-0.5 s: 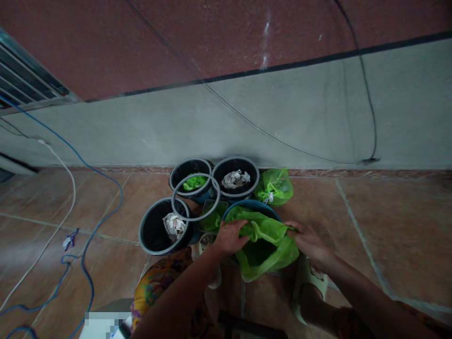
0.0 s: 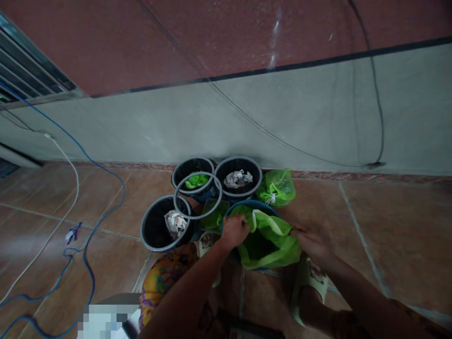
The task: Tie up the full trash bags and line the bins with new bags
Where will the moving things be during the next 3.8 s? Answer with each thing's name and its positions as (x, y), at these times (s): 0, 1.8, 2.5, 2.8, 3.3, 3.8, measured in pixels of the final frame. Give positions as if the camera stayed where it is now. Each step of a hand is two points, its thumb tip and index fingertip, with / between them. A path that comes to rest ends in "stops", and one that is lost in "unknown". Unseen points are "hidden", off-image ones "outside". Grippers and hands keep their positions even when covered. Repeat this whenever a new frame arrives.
open green plastic bin liner: (266, 239) (249, 228) (259, 247) (265, 251) (260, 251) (259, 249)
left hand: (244, 225)/(246, 225) (223, 224)/(226, 220) (235, 246)/(232, 235) (251, 234)/(250, 225) (231, 225)/(234, 222) (237, 216)/(234, 221)
right hand: (290, 231)/(284, 230) (269, 221)/(267, 219) (284, 236)/(283, 239) (277, 237)/(275, 239) (286, 231)/(284, 232) (281, 221)/(280, 224)

